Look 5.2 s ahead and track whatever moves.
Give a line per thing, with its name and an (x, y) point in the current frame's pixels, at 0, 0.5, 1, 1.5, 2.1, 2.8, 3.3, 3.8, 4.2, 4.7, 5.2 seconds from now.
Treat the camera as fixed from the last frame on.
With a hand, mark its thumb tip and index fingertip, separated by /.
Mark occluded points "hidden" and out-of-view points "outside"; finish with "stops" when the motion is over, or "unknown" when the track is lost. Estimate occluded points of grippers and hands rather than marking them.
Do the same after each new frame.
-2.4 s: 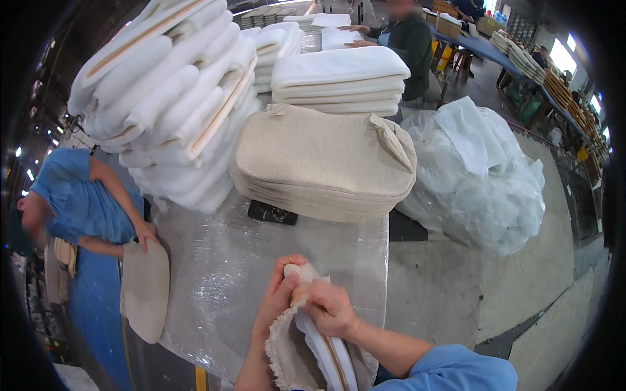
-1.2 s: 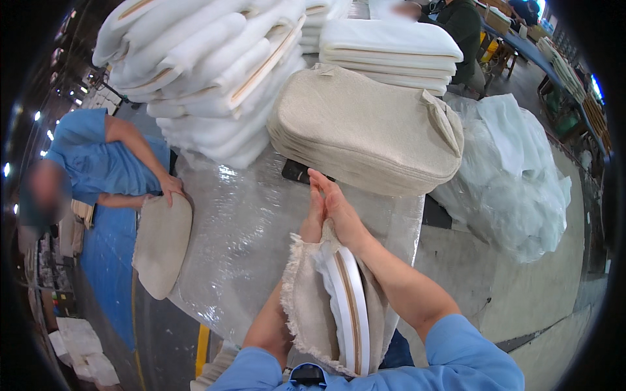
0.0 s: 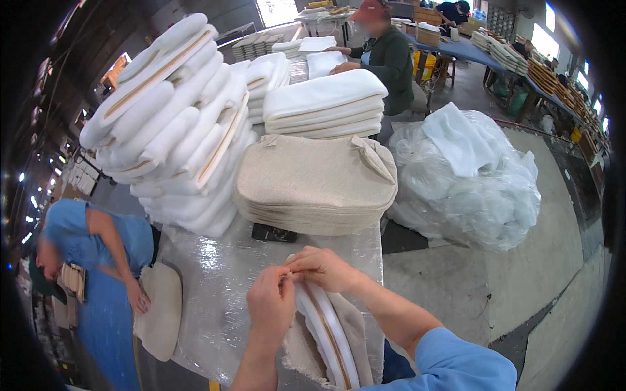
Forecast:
padded panel in beige fabric cover: (325, 337) (319, 328) (321, 332) (315, 328) (314, 325) (328, 334) (323, 322) (323, 335) (304, 347) (313, 353) (328, 358)
left hand: (288, 277)/(286, 270) (281, 236)/(280, 234) (330, 247)/(337, 235) (312, 241)/(319, 241) (290, 269)/(297, 266) (300, 265)/(324, 275) (287, 260)/(316, 264) (294, 258)/(303, 258) (213, 322)/(224, 317) outside/(256, 380) (260, 387)/(272, 376)
right hand: (294, 279)/(283, 269) (282, 279)/(282, 276) (283, 295)/(283, 293) (285, 297)/(283, 294) (297, 298)/(292, 294) (314, 297)/(308, 300) (314, 294)/(310, 295) (307, 286)/(302, 279) (403, 333)/(387, 324) (376, 271)/(359, 275) (389, 294)/(378, 295)

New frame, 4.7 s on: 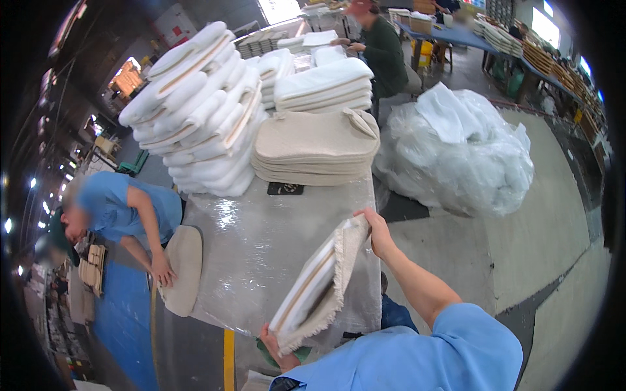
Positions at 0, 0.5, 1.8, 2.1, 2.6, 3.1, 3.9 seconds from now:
padded panel in beige fabric cover: (318, 283) (332, 294) (341, 309) (343, 314) (345, 314) (344, 317) (333, 295)
left hand: (273, 328)/(267, 320) (270, 330)/(282, 320) (287, 329)/(292, 324) (319, 292)/(311, 282) (318, 280)/(314, 281) (319, 282)/(316, 278) (279, 304)/(285, 310)
right hand: (368, 207)/(355, 214) (382, 230)/(373, 234) (379, 260)/(378, 259) (341, 281)/(339, 272) (338, 273)/(339, 270) (335, 272)/(333, 267) (338, 278)/(344, 274)

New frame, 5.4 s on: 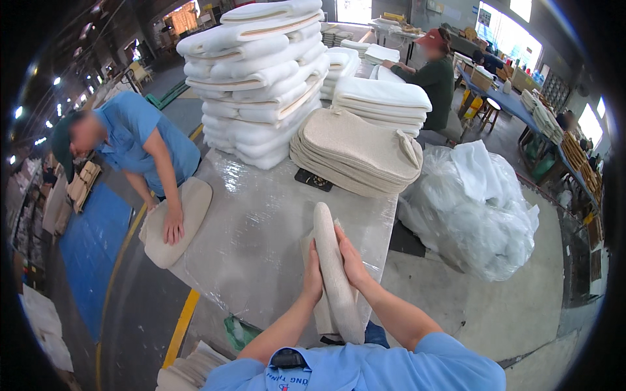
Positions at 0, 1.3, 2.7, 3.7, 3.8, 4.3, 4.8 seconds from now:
padded panel in beige fabric cover: (334, 274) (328, 260) (326, 279) (328, 243) (328, 243) (325, 238) (305, 291)
left hand: (311, 249)/(316, 237) (306, 217)/(314, 208) (331, 299)/(328, 284) (326, 274)/(319, 262) (328, 270)/(321, 258) (345, 301)/(317, 280) (281, 352)/(266, 330)
right hand: (343, 237)/(335, 227) (336, 219)/(322, 212) (336, 279)/(333, 262) (341, 274)/(334, 262) (340, 273)/(335, 261) (339, 275)/(336, 264) (375, 225)/(362, 222)

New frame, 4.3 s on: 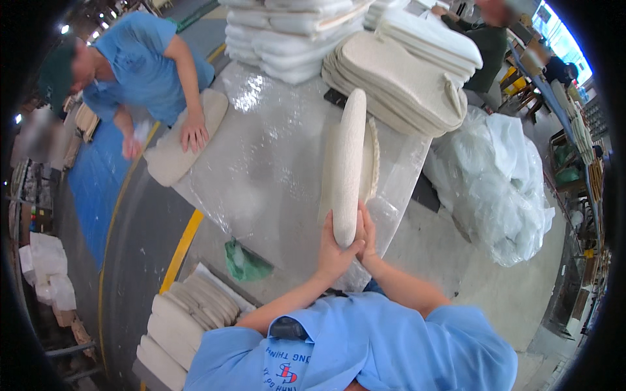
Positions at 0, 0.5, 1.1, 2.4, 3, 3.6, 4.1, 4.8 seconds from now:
padded panel in beige fabric cover: (349, 166) (317, 221) (311, 212) (320, 223) (322, 225) (323, 218) (321, 217) (326, 219)
left hand: (360, 241)/(333, 211) (281, 287)/(269, 260) (269, 269)/(255, 254) (317, 242)/(307, 218) (270, 243)/(256, 234) (278, 261)/(265, 237) (277, 257)/(260, 233) (279, 259)/(242, 216)
right hand: (357, 211)/(355, 197) (406, 165)/(392, 159) (375, 150)/(367, 160) (317, 222)/(314, 195) (364, 190)/(369, 176) (377, 211)/(390, 183) (384, 213)/(384, 178) (389, 181)/(388, 182)

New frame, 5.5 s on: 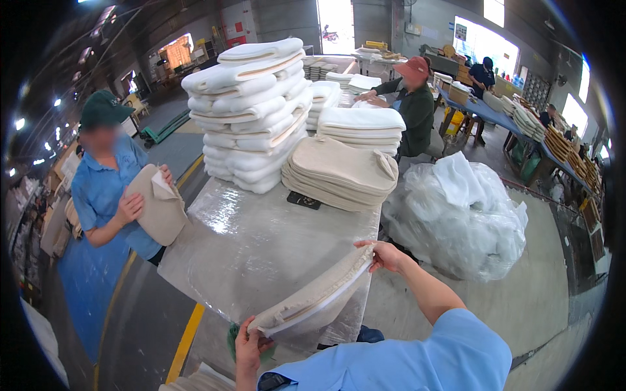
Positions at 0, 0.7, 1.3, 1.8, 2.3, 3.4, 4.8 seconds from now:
padded panel in beige fabric cover: (315, 298) (310, 291) (311, 290) (327, 261) (326, 263) (337, 269) (346, 265)
left hand: (255, 328)/(253, 319) (245, 320)/(246, 314) (242, 321)/(244, 314) (275, 329)/(274, 325) (300, 332)/(292, 324) (339, 243)/(336, 235) (338, 210)/(334, 222)
right hand: (365, 244)/(354, 245) (362, 241)/(350, 243) (366, 238)/(350, 242) (349, 196)/(343, 202) (333, 201)/(330, 207) (341, 215)/(339, 203) (345, 216)/(343, 216)

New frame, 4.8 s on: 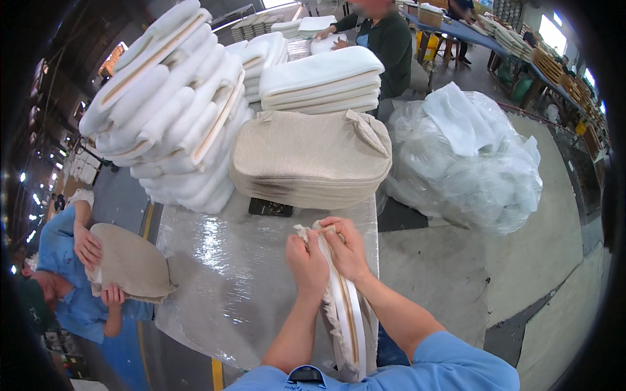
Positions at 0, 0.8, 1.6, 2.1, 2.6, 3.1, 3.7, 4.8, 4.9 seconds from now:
padded panel in beige fabric cover: (342, 305) (336, 305) (339, 306) (339, 300) (338, 305) (332, 294) (336, 294) stops
left hand: (313, 230)/(312, 244) (301, 195)/(306, 194) (359, 209)/(366, 208) (336, 206)/(340, 213) (340, 220)/(338, 222) (300, 224)/(323, 226) (309, 235)/(323, 228) (326, 238)/(308, 213) (328, 239)/(308, 213)
right hand: (326, 232)/(324, 232) (320, 248)/(308, 243) (321, 258)/(312, 253) (323, 259)/(313, 252) (328, 265)/(314, 259) (328, 261)/(316, 256) (331, 263)/(315, 256) (315, 189)/(289, 200) (314, 190)/(288, 202)

